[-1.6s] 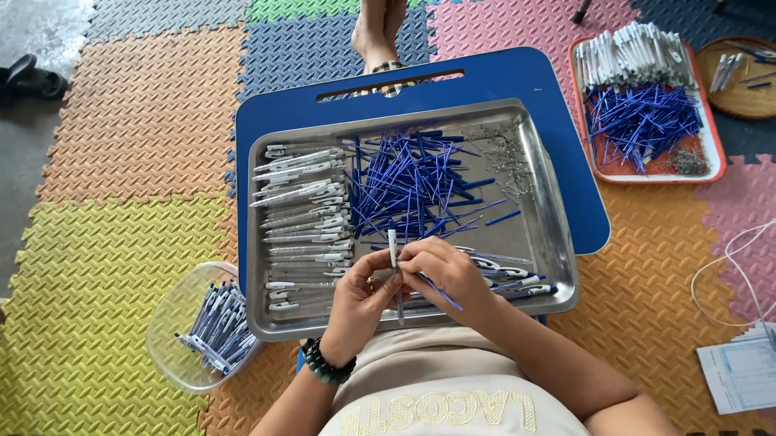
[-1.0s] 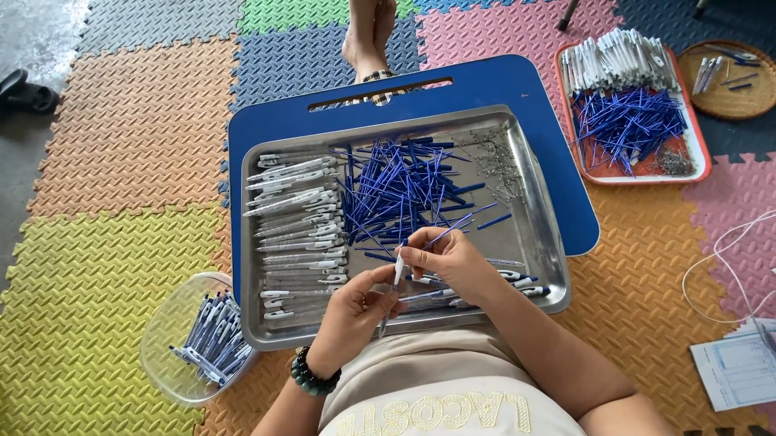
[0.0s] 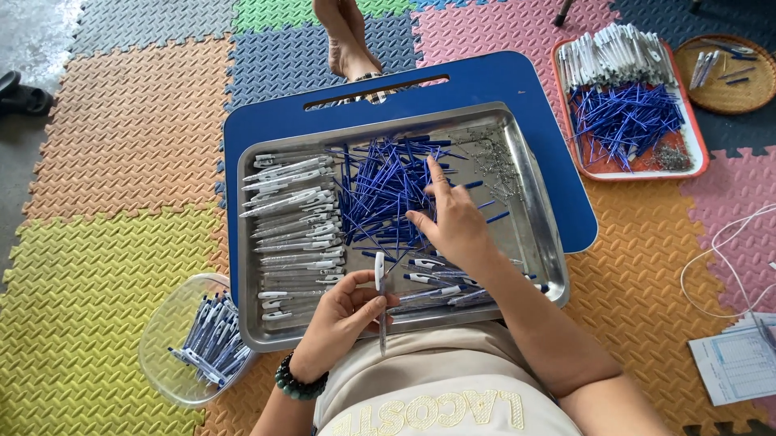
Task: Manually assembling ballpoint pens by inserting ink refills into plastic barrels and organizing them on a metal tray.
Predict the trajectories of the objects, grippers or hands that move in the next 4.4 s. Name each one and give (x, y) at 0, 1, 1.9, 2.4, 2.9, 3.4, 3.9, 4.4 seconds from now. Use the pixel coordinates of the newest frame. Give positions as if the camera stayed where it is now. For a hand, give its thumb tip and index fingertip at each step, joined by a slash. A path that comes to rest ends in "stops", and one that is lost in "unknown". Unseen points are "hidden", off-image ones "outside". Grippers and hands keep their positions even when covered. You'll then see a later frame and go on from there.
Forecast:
clear pen with white clip: (381, 297) (376, 299) (300, 273) (316, 282) hidden hidden hidden hidden
blue ink refill: hidden (407, 240) (527, 144) (541, 139) (477, 215) (405, 301) (432, 255) (434, 265)
left hand: (381, 302)/(384, 278) (368, 287)/(389, 273) (292, 281)/(300, 272) (307, 289)/(314, 279) (355, 278)/(358, 266) (383, 285)/(383, 255) (393, 282)/(389, 255) (399, 283)/(392, 257)
right hand: (409, 215)/(433, 157) (421, 224)/(408, 222) (514, 149)/(512, 151) (530, 145)/(527, 142) (458, 281)/(461, 271) (403, 299)/(386, 283) (407, 261)/(406, 257) (400, 273)/(408, 268)

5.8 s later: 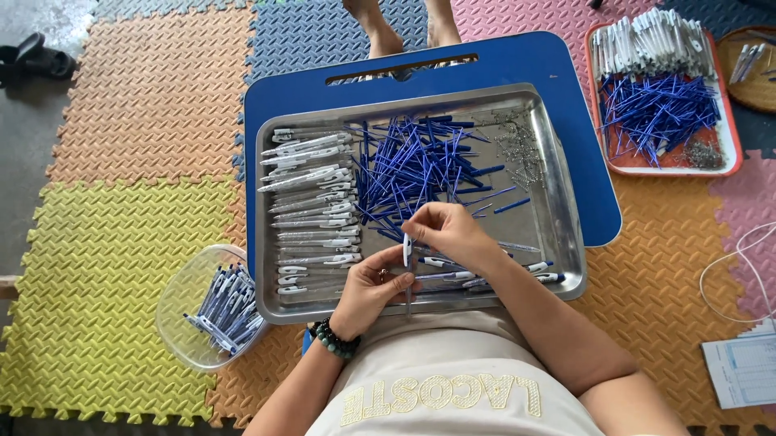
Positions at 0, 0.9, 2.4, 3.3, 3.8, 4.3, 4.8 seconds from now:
clear pen with white clip: (407, 269) (411, 275) (323, 259) (319, 256) hidden hidden hidden
blue ink refill: hidden (422, 222) (565, 131) (477, 235) (476, 224) (474, 210) (473, 196)
clear pen with white clip: (436, 276) (436, 276) (436, 276) (435, 277) (424, 266) (386, 265) (401, 261)
left hand: (409, 277)/(405, 247) (415, 283)/(412, 243) (307, 260)/(304, 262) (407, 261)/(408, 259) (405, 251)/(412, 247) (370, 248)/(380, 243) (396, 255)/(399, 234)
right hand: (405, 227)/(409, 230) (482, 154)/(480, 163) (552, 131)/(545, 133) (482, 248)/(489, 242) (460, 231)/(459, 222) (497, 200)/(501, 193) (465, 195)/(451, 220)

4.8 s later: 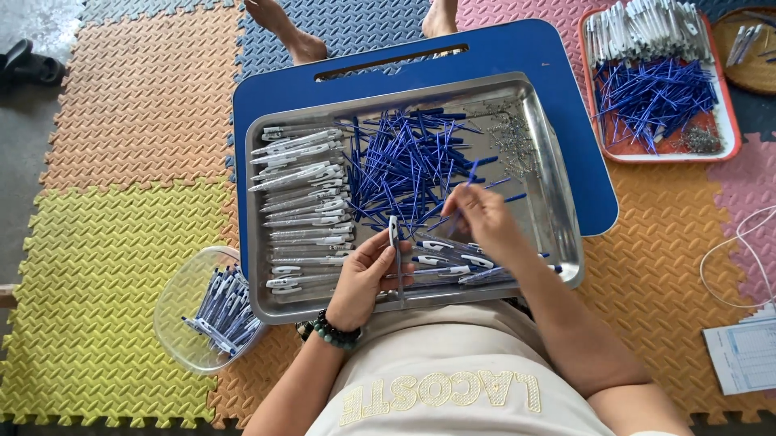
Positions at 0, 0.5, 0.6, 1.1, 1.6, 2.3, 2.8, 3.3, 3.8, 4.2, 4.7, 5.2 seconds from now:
blue ink refill: (467, 189) (439, 240) (438, 243) (439, 241) (435, 255) hidden hidden hidden hidden hidden hidden hidden
clear pen with white clip: (396, 257) (401, 258) (401, 259) (401, 261) (401, 259) (405, 263) (410, 270) (387, 276) (377, 286) (370, 292) (312, 255) hidden
blue ink refill: hidden hidden hidden hidden hidden hidden (419, 213) (419, 219) (418, 225) (423, 220) (547, 122) (477, 176)
left hand: (391, 250)/(394, 229) (398, 260)/(397, 234) (397, 260)/(397, 234) (398, 261)/(398, 236) (397, 259)/(395, 234) (403, 265)/(406, 238) (407, 271)/(412, 245) (386, 256)/(393, 242) (379, 260)/(386, 247) (373, 266)/(379, 252) (294, 241)/(287, 240) (349, 247)/(351, 241)
right hand: (459, 188)/(446, 214) (409, 250)/(414, 245) (409, 251)/(414, 246) (409, 251)/(415, 248) (404, 253)/(410, 250) (405, 216)/(407, 220) (459, 164)/(454, 160) (414, 219)/(393, 232) (421, 216)/(404, 217) (424, 216)/(408, 220) (529, 119)/(511, 120) (464, 199)/(465, 196)

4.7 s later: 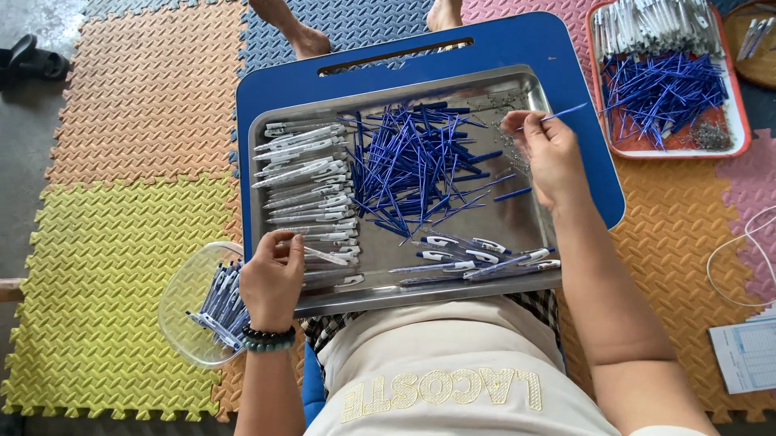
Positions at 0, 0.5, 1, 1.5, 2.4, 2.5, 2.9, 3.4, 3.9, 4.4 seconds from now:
blue ink refill: (552, 116) (481, 172) (533, 147) (552, 143) (465, 226) (463, 233) (457, 240) (458, 239) (461, 226) (461, 252)
clear pen with white clip: hidden hidden hidden (471, 228) (417, 244) (417, 246) (419, 247) (419, 248) (420, 247) (425, 252)
left hand: (297, 238)/(291, 237) (353, 243)/(354, 238) (517, 270)/(530, 257) (479, 233)/(477, 219) (415, 242)/(415, 215) (417, 245)/(416, 216) (417, 246)/(415, 218) (416, 246)/(413, 218) (418, 246)/(414, 218) (423, 251)/(422, 222)
right hand: (534, 113)/(515, 115) (468, 195)/(469, 192) (506, 155)/(504, 166) (528, 147)/(513, 159) (422, 232)/(433, 228) (421, 238)/(431, 234) (421, 243)/(429, 241) (423, 242)/(429, 241) (425, 237)/(429, 221) (423, 195)/(429, 204)

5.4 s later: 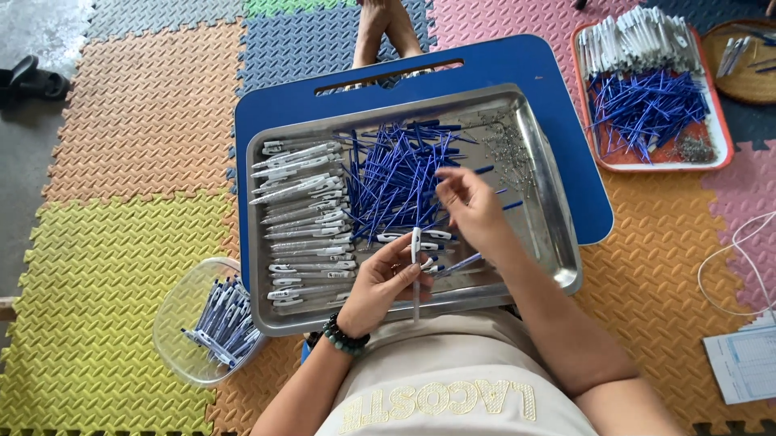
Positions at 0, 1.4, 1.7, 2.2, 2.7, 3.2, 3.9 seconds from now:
clear pen with white clip: (416, 269) (344, 262) (311, 231) (309, 247) stops
clear pen with white clip: (493, 242) (493, 242) (493, 242) (493, 242) (486, 251) (422, 245) (402, 256)
blue ink refill: (418, 208) (446, 199) (552, 127) (561, 120) (538, 149) (514, 185) (449, 242)
left hand: (415, 266)/(415, 233) (337, 246)/(353, 235) (297, 241)/(292, 231) (345, 244)/(345, 238) (486, 263)/(479, 253) (426, 252)/(426, 226) (406, 263)/(404, 237)
right hand: (439, 182)/(438, 174) (455, 186)/(452, 190) (558, 120)/(557, 120) (558, 117)/(557, 118) (528, 156)/(532, 149) (479, 187)/(486, 188) (415, 254)/(422, 248)

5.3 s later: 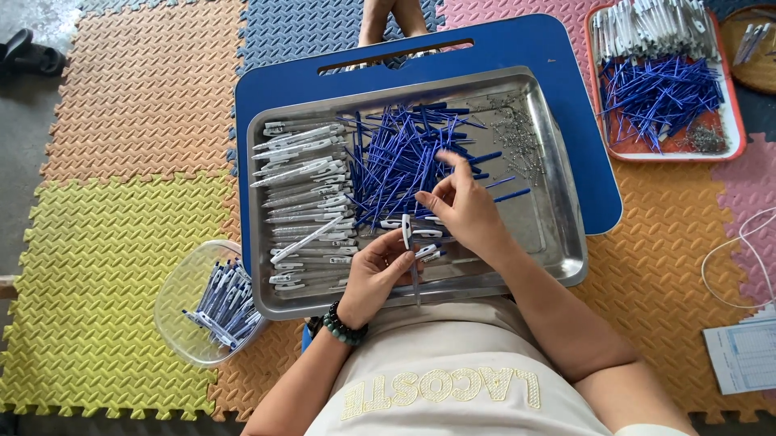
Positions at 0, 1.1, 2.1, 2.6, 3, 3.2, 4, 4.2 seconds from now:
clear pen with white clip: (411, 253) (412, 263) (384, 259) (308, 212) (312, 251) stops
blue ink refill: hidden (423, 202) (424, 221) (504, 148) (489, 200) (485, 199) hidden hidden
left hand: (410, 255)/(409, 230) (413, 261)/(414, 237) (384, 239)/(396, 242) (304, 220)/(307, 204) (291, 233)/(287, 228) (318, 237)/(318, 225) (399, 293)/(404, 282) (399, 290)/(403, 281)
right hand: (420, 194)/(440, 157) (455, 161)/(471, 143) (428, 204)/(424, 214) (510, 133)/(503, 144) (504, 204)/(505, 195) (501, 211)/(501, 203) (453, 217)/(462, 214) (460, 209)/(460, 208)

